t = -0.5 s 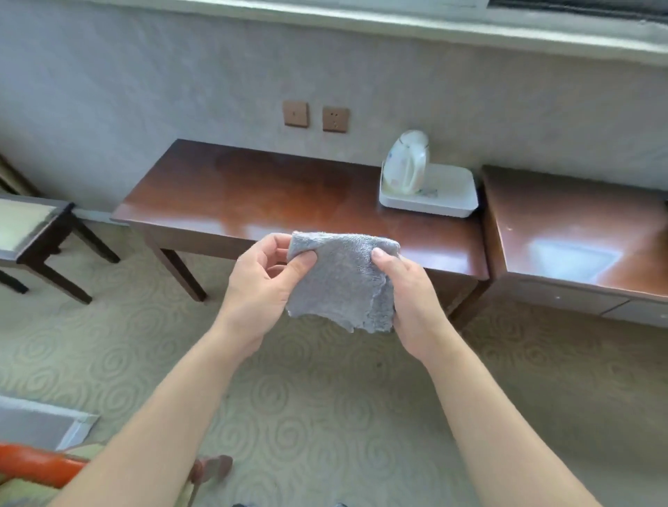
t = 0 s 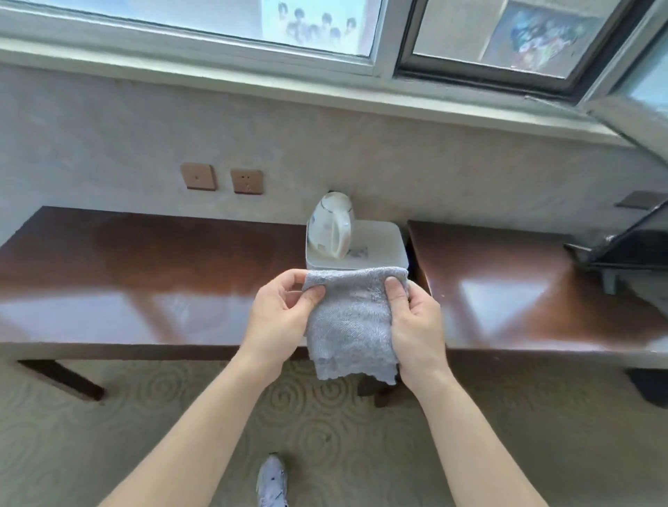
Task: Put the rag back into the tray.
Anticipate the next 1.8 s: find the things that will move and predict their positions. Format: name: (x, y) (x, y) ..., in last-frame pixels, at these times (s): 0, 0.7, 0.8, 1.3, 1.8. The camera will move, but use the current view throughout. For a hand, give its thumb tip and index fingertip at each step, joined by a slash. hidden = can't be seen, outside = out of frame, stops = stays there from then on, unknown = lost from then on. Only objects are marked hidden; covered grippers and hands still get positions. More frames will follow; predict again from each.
folded gray rag: (353, 322) (397, 228) (393, 235) (376, 238) (373, 241)
left hand: (320, 287)/(327, 285) (393, 223)/(388, 215) (386, 229)/(378, 221) (380, 250)/(365, 235) (374, 261)/(364, 241)
right hand: (389, 276)/(374, 294) (410, 230)/(405, 225) (404, 237)/(397, 226) (379, 237)/(381, 235) (377, 239)/(382, 236)

